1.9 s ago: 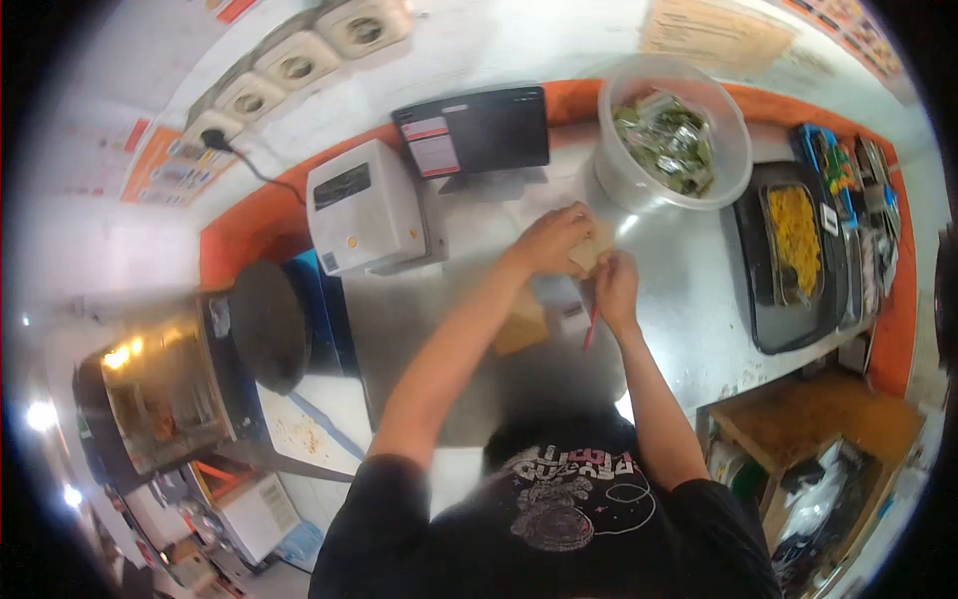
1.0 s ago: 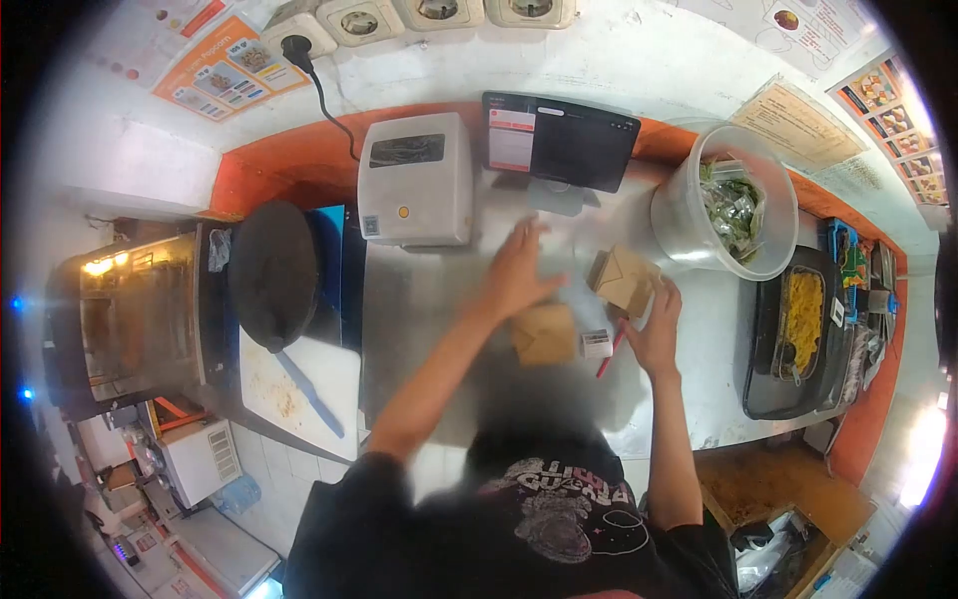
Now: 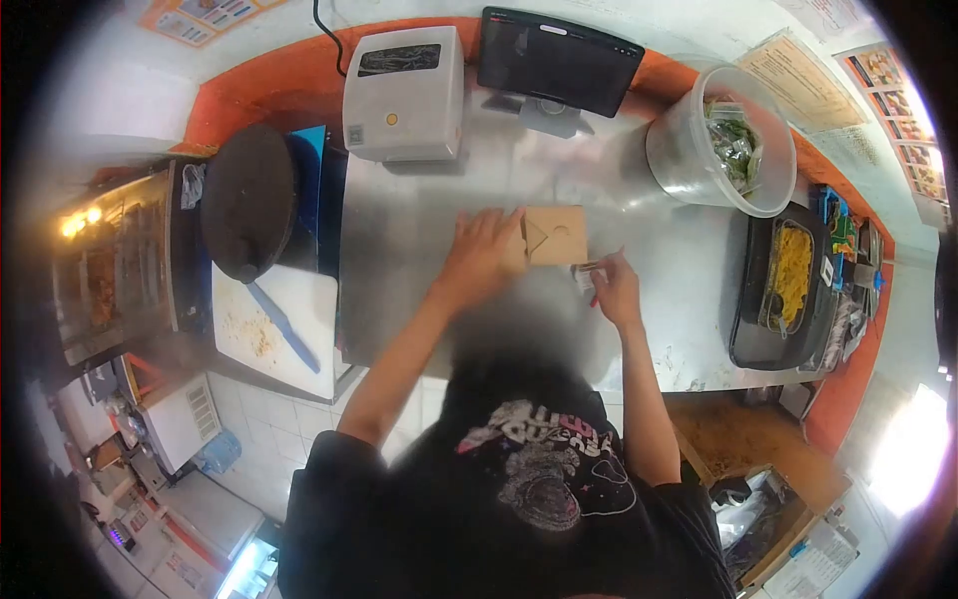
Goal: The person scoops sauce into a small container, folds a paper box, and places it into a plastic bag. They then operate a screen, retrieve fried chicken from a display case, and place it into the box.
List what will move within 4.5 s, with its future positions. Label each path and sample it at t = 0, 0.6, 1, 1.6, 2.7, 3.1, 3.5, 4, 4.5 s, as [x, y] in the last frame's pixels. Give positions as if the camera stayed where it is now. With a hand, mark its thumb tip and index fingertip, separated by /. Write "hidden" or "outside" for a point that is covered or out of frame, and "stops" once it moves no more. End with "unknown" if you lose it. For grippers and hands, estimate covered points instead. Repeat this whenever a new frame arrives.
brown paper box with label: [557, 235] [557, 235] [582, 254] [566, 271] [687, 565] [685, 560] stops
plain brown paper box: [512, 243] [517, 222] [567, 223] [557, 232] [693, 562] stops
small white order label: [585, 274] [562, 247] [590, 222] [566, 282] [675, 532] [683, 558] hidden hidden hidden
clear plastic bag: hidden hidden hidden hidden [725, 521] [725, 521] [717, 524] [726, 527] [726, 545]
left hand: [506, 276]/[520, 208] [519, 251]/[513, 170] [564, 251]/[580, 176] [551, 222]/[524, 207] [697, 555]/[692, 547] [699, 553]/[701, 542] [724, 528]/[725, 527] [723, 554]/[722, 550] [735, 573]/[735, 571]
right hand: [597, 272]/[604, 262] [564, 262]/[574, 231] [566, 261]/[583, 229] [589, 242]/[580, 222] [693, 570]/[690, 560] [688, 566]/[682, 560] [714, 562]/[713, 561] [711, 529]/[715, 525] [722, 536]/[727, 529]

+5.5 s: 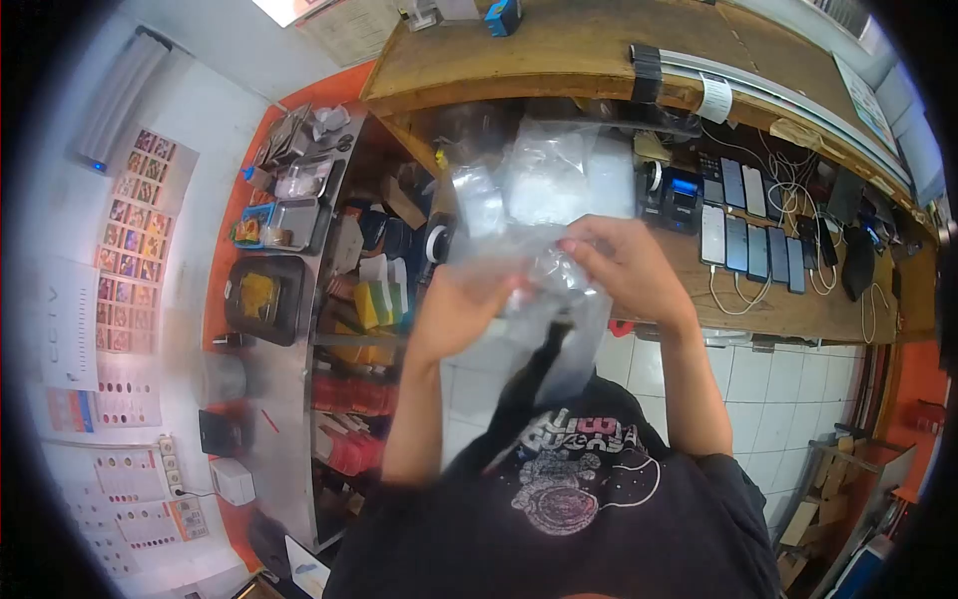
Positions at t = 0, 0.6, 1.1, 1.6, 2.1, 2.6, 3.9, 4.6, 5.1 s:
brown paper box with label: [601, 269] [601, 269] [601, 269] [601, 269] [601, 269] [601, 269] [601, 269] [601, 269] [601, 295]
plain brown paper box: [611, 252] [611, 252] [611, 252] [611, 252] [611, 252] [611, 252] [530, 224] [529, 275] [528, 263]
small white order label: hidden hidden [607, 278] [607, 278] [607, 278] [607, 278] [607, 278] [607, 278] [555, 277]
clear plastic bag: [536, 307] [521, 279] [418, 316] [406, 279] [430, 297] [453, 295] [512, 281] [514, 274] [511, 266]
left hand: [516, 291]/[514, 256] [499, 315]/[500, 302] [397, 337]/[381, 342] [357, 312]/[352, 293] [398, 287]/[377, 243] [382, 345]/[393, 299] [493, 286]/[464, 227] [464, 300]/[465, 255] [463, 293]/[457, 252]
right hand: [569, 249]/[566, 250] [548, 302]/[566, 287] [437, 347]/[452, 338] [446, 284]/[446, 272] [482, 288]/[485, 280] [485, 295]/[490, 294] [539, 251]/[528, 195] [513, 289]/[507, 277] [602, 276]/[607, 226]

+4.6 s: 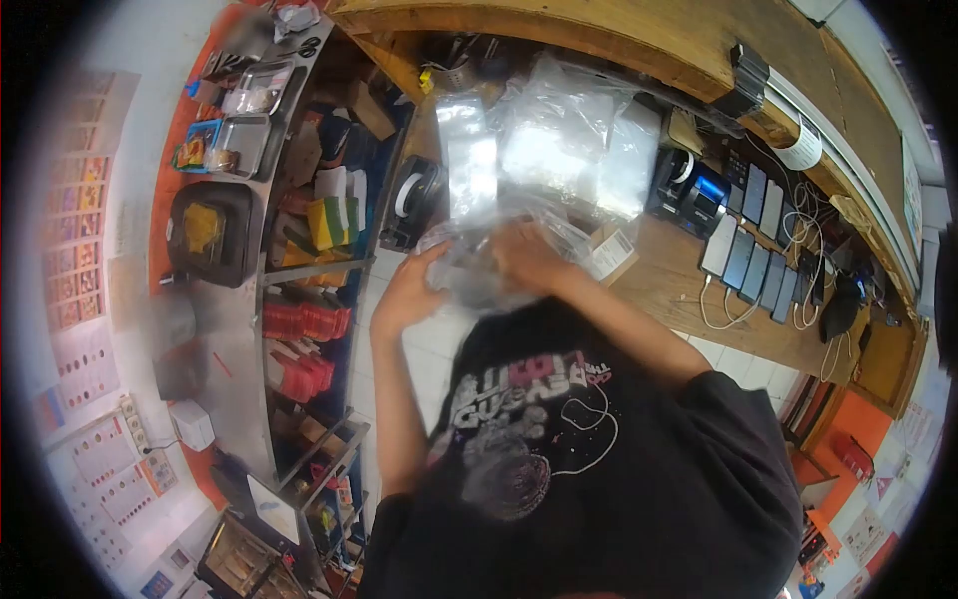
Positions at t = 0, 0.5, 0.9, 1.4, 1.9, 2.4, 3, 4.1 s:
brown paper box with label: [606, 252] [593, 289] [463, 260] [473, 267] [468, 266] [475, 260] stops
small white order label: [611, 255] [555, 260] [483, 269] [487, 267] [481, 264] stops
clear plastic bag: [501, 258] [503, 260] [475, 257] [477, 256] [501, 250] [501, 258] [505, 245] [507, 232]
left hand: [442, 295]/[448, 235] [441, 287]/[438, 231] [439, 290]/[435, 217] [430, 301]/[414, 237] [437, 303]/[423, 239] [429, 294]/[434, 232] [456, 295]/[436, 248] [546, 207]/[542, 192]
right hand: [497, 270]/[491, 253] [596, 265]/[616, 212] [472, 287]/[451, 225] [489, 275]/[474, 240] [483, 263]/[470, 237] [559, 266]/[551, 270] [646, 48]/[653, 34] [613, 85]/[610, 81]

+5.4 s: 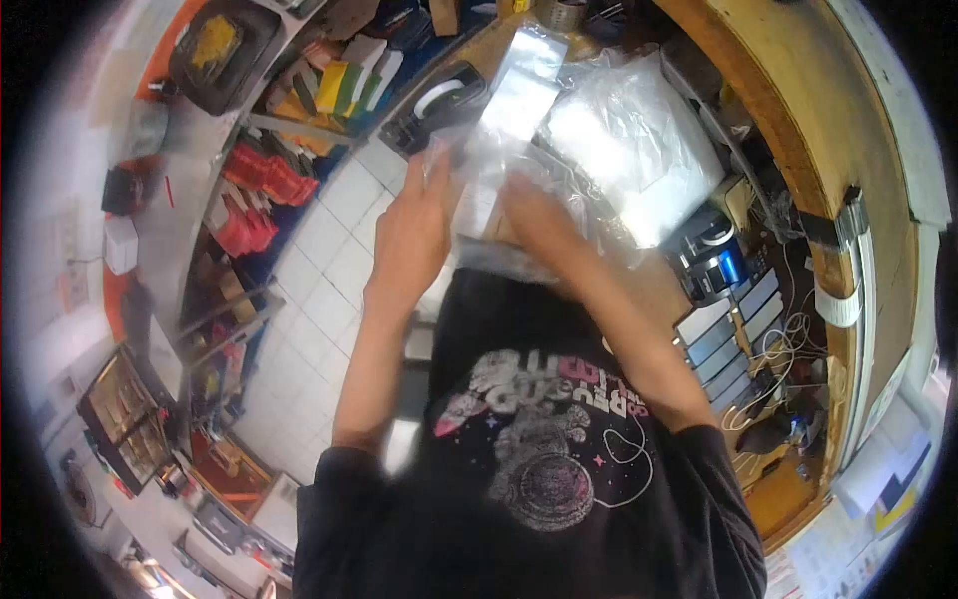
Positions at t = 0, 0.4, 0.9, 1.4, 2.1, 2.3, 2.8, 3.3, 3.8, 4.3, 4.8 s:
brown paper box with label: [476, 208] [457, 214] [471, 214] [475, 210] [480, 204] hidden hidden hidden hidden hidden hidden
plain brown paper box: hidden [519, 232] [528, 226] [549, 224] [553, 243] [556, 244] [564, 247] [573, 251] [566, 245] [564, 242] hidden
clear plastic bag: [516, 202] [506, 220] [523, 219] [499, 200] [532, 217] [579, 221] [540, 222] [534, 216] [531, 206] [529, 201] [551, 212]
left hand: [437, 211]/[449, 147] [402, 220]/[422, 194] [479, 245]/[479, 173] [509, 230]/[512, 190] [533, 220]/[540, 199] [555, 210]/[570, 189] [529, 234]/[549, 216] [526, 240]/[543, 220] [510, 226]/[525, 213] [504, 214]/[520, 200] [520, 233]/[525, 209]
right hand: [500, 211]/[500, 198] [575, 291]/[592, 283] [561, 258]/[571, 206] [491, 213]/[496, 185] [741, 186]/[748, 185] [750, 206]/[752, 206] [558, 240]/[562, 232] [532, 239]/[537, 230] [520, 227]/[526, 229] [513, 230]/[523, 221] [524, 249]/[528, 234]

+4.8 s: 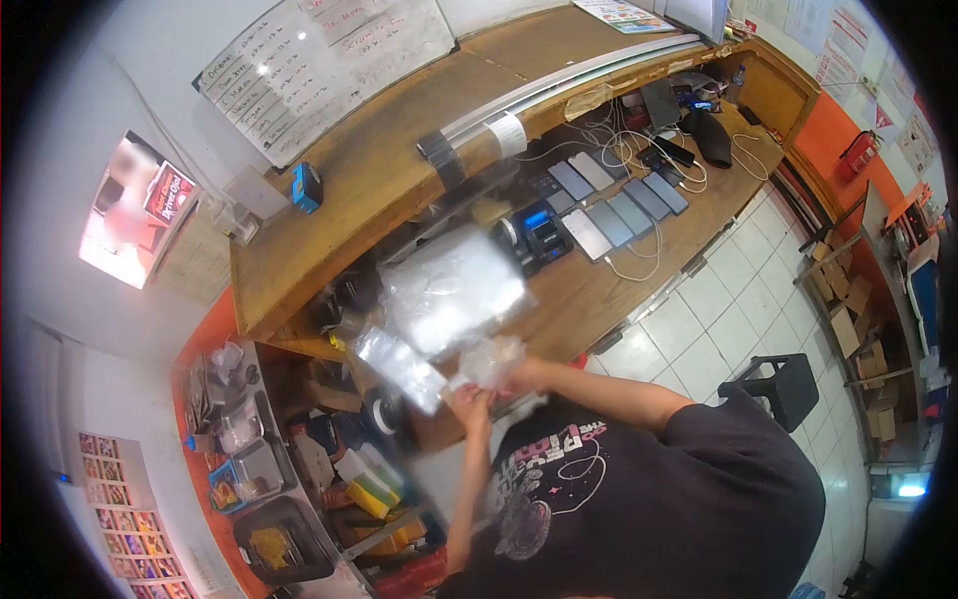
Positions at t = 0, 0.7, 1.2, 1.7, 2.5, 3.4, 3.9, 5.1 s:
white printed receipt sticker: [507, 135] [507, 135] [507, 135] [507, 135] [505, 134] [539, 281] [515, 369] [402, 474]
left hand: [488, 389]/[473, 382] [482, 385]/[475, 380] [483, 388]/[477, 384] [489, 390]/[480, 386] [455, 361]/[449, 362] [539, 286]/[532, 287] [516, 363]/[512, 359] [404, 469]/[415, 465]
right hand: [497, 388]/[488, 384] [489, 378]/[484, 377] [491, 377]/[485, 376] [497, 388]/[494, 394] [522, 153]/[530, 137] [549, 276]/[547, 280] [526, 354]/[527, 352] [416, 491]/[428, 494]

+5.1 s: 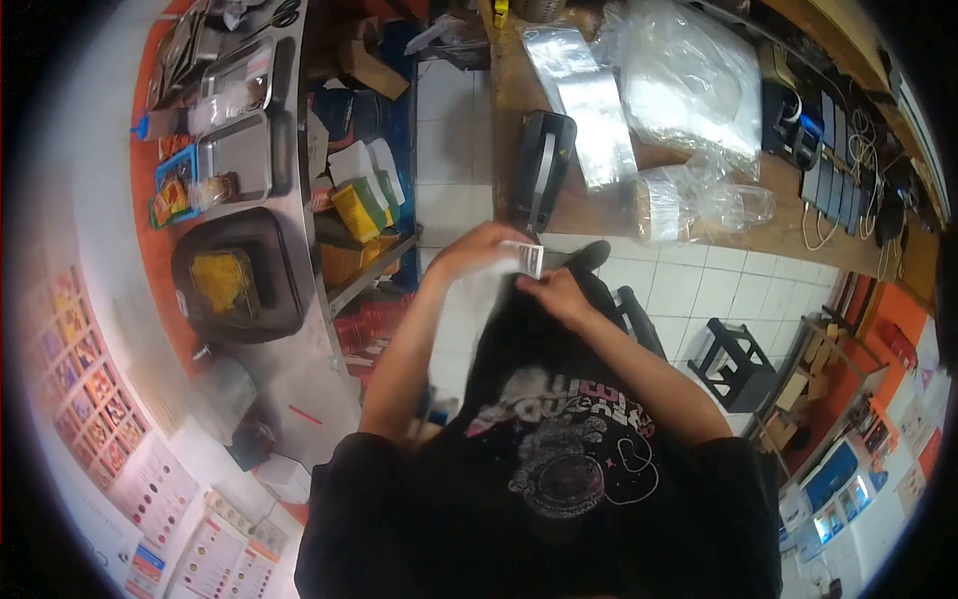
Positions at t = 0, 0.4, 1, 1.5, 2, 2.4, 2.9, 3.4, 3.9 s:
clear plastic bag: [699, 204] [699, 204] [701, 194] [737, 205] hidden hidden hidden hidden hidden
white printed receipt sticker: [521, 259] [523, 260] [650, 208] [741, 175] [895, 129] hidden hidden hidden hidden
left hand: [524, 252]/[534, 248] [525, 258]/[517, 251] [647, 197]/[648, 177] [701, 207]/[703, 185] [708, 297]/[690, 285] [682, 311]/[661, 285] [603, 345]/[591, 343] [578, 400]/[575, 400] [559, 445]/[553, 447]
right hand: [520, 288]/[526, 293] [526, 294]/[530, 296] [650, 239]/[655, 245] [710, 222]/[697, 198] unknown

